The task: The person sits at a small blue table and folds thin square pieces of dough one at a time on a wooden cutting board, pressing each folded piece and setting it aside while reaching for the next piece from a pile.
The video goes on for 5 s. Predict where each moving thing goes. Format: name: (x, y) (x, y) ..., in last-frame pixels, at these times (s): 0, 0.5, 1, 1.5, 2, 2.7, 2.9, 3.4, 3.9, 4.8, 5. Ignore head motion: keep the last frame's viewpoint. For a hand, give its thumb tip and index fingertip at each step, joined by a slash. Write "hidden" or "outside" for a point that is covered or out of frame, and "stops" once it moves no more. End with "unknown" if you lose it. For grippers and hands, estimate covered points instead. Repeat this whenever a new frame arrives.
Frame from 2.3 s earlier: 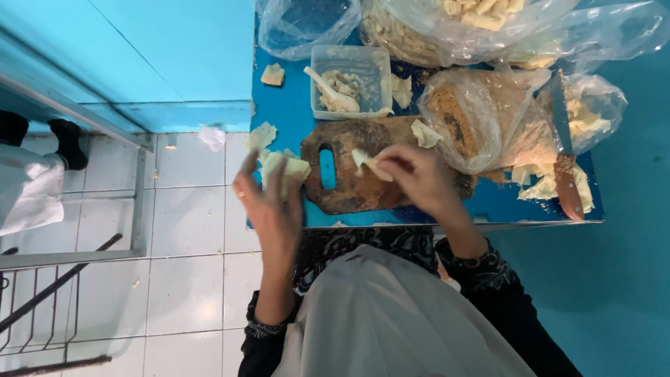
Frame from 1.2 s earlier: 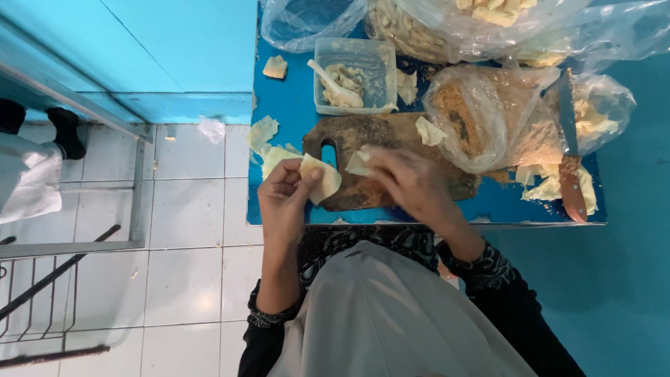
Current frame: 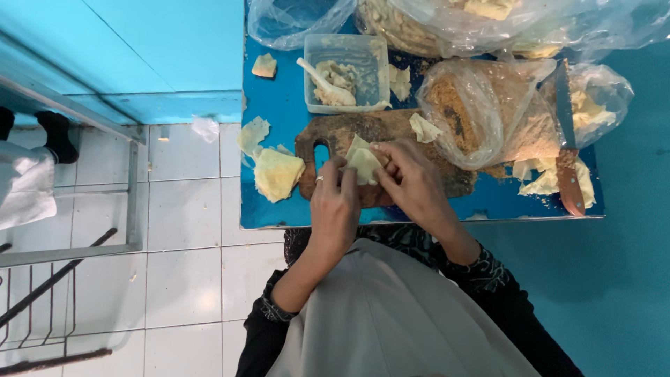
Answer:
left hand: (353, 186)/(352, 168) (357, 190)/(357, 165) (355, 190)/(359, 164) (357, 194)/(361, 171) (352, 190)/(361, 172) (357, 191)/(358, 178) (356, 189)/(354, 176) (357, 189)/(351, 172) (361, 196)/(351, 186) (347, 186)/(342, 184) (348, 186)/(344, 185)
right hand: (377, 171)/(375, 146) (409, 104)/(383, 94) (372, 146)/(366, 131) (397, 128)/(367, 109) (468, 110)/(450, 102) (397, 138)/(413, 108) (370, 104)/(387, 72) (384, 96)/(390, 78) (446, 106)/(443, 79) (427, 148)/(436, 136) (370, 183)/(371, 170)

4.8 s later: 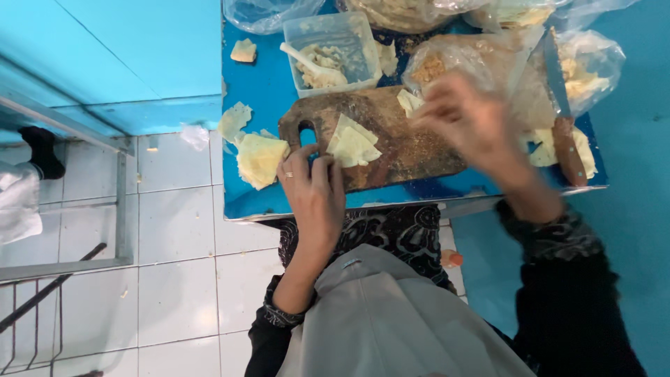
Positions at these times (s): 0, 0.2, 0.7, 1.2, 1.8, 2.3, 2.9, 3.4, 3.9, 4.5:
thin yellowish dough sheet: (352, 145) (352, 145) (353, 145) (355, 144) (356, 143) (353, 142) (348, 134) (348, 133) stops
left hand: (335, 163)/(329, 161) (336, 162)/(331, 161) (343, 163)/(340, 156) (347, 153)/(343, 144) (347, 156)/(345, 148) (344, 169)/(344, 159) (347, 156)/(340, 152) (345, 154)/(341, 150) (345, 148)/(340, 139) (338, 149)/(339, 141)
right hand: (416, 112)/(424, 99) (359, 157)/(358, 142) (393, 159)/(381, 151) (376, 153)/(382, 147) (376, 150)/(385, 132) (371, 163)/(368, 147) (362, 147)/(365, 143) (360, 149)/(365, 142) (359, 144)/(366, 136) (357, 145)/(363, 130)

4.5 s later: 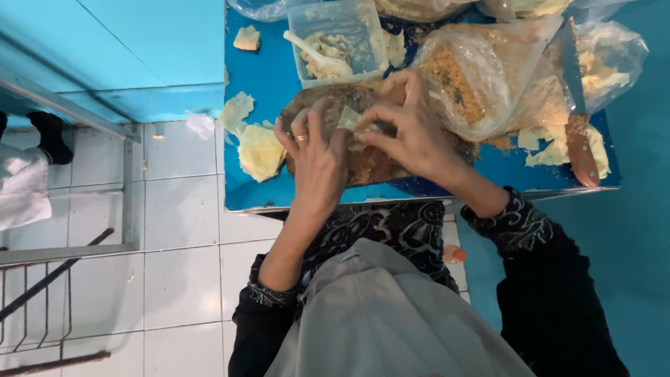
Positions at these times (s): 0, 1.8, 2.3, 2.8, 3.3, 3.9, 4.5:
left hand: (341, 142)/(342, 134) (333, 145)/(320, 135) (335, 144)/(330, 141) (334, 142)/(332, 141) (344, 138)/(346, 133) (343, 133)/(338, 119) (345, 144)/(337, 114)
right hand: (360, 139)/(367, 124) outside (485, 114)/(478, 99) (361, 140)/(358, 125) (384, 137)/(383, 124) (366, 128)/(375, 112) (362, 136)/(365, 122)

